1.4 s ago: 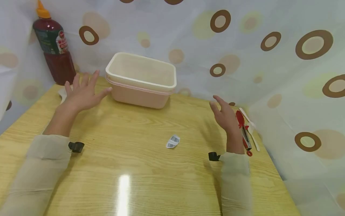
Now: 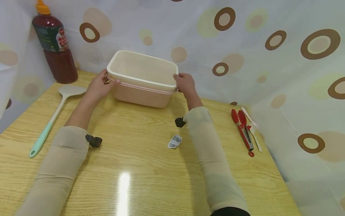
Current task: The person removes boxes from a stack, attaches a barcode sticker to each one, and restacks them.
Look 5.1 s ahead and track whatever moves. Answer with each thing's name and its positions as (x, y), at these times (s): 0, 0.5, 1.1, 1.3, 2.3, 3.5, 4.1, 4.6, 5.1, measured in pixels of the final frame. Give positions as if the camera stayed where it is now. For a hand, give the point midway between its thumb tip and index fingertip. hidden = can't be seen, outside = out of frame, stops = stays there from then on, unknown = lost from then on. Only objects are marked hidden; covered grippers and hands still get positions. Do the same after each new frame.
cream plastic box: (143, 68) (143, 69) (143, 70) (143, 68) (194, 49) (216, 89) (208, 95) (210, 93) (210, 93)
right hand: (178, 76) (180, 81) (184, 77) (185, 74) (234, 53) (248, 86) (239, 95) (250, 90) (210, 110)

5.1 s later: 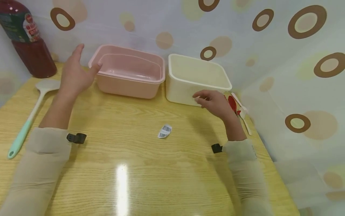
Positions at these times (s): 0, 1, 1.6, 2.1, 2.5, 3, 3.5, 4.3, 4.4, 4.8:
white sticker backing sheet: (164, 133) (163, 131) (151, 113) (151, 103) (148, 102) (148, 100) (147, 99) (145, 104) stops
small barcode sticker: (167, 128) (166, 128) (156, 111) (154, 99) (150, 98) (149, 93) (149, 93) (147, 96) stops
left hand: (99, 55) (151, 86) (152, 100) (151, 102) (149, 100) (149, 98) (149, 97) (149, 101) stops
right hand: (198, 98) (170, 123) (161, 107) (158, 96) (155, 94) (158, 91) (153, 93) (153, 102) stops

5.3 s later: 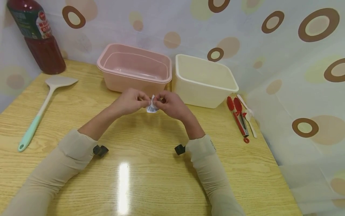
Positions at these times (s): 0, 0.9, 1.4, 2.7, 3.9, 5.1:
white sticker backing sheet: (152, 107) (151, 107) (151, 106) (150, 101) (146, 119) (145, 120)
small barcode sticker: (153, 99) (154, 100) (154, 100) (158, 96) (159, 99) (149, 91)
left hand: (155, 104) (153, 105) (152, 105) (150, 103) (149, 113) (153, 94)
right hand: (159, 104) (162, 102) (163, 102) (169, 98) (167, 98) (155, 96)

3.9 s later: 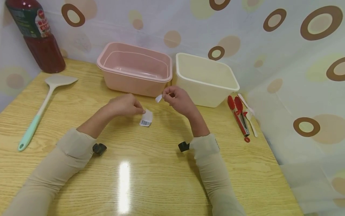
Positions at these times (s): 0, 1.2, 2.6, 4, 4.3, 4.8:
small barcode sticker: (159, 98) (150, 90) (142, 88) (136, 85) (134, 85) (132, 84)
left hand: (149, 112) (154, 93) (142, 89) (135, 86) (135, 88) (133, 88)
right hand: (167, 97) (155, 95) (152, 91) (146, 87) (144, 87) (143, 86)

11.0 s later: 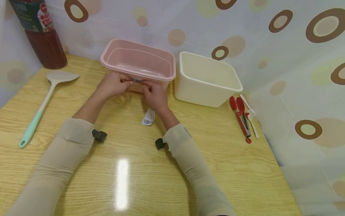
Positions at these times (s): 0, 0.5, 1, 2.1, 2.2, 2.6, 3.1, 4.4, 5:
white sticker backing sheet: (149, 118) (149, 118) (149, 118) (149, 118) (149, 118) (149, 118) (149, 118) (164, 106) (165, 103)
left hand: (138, 84) (138, 83) (138, 82) (141, 85) (141, 86) (140, 85) (143, 91) (157, 103) (161, 96)
right hand: (147, 85) (146, 84) (147, 85) (146, 89) (146, 89) (148, 90) (160, 108) (175, 106) (176, 106)

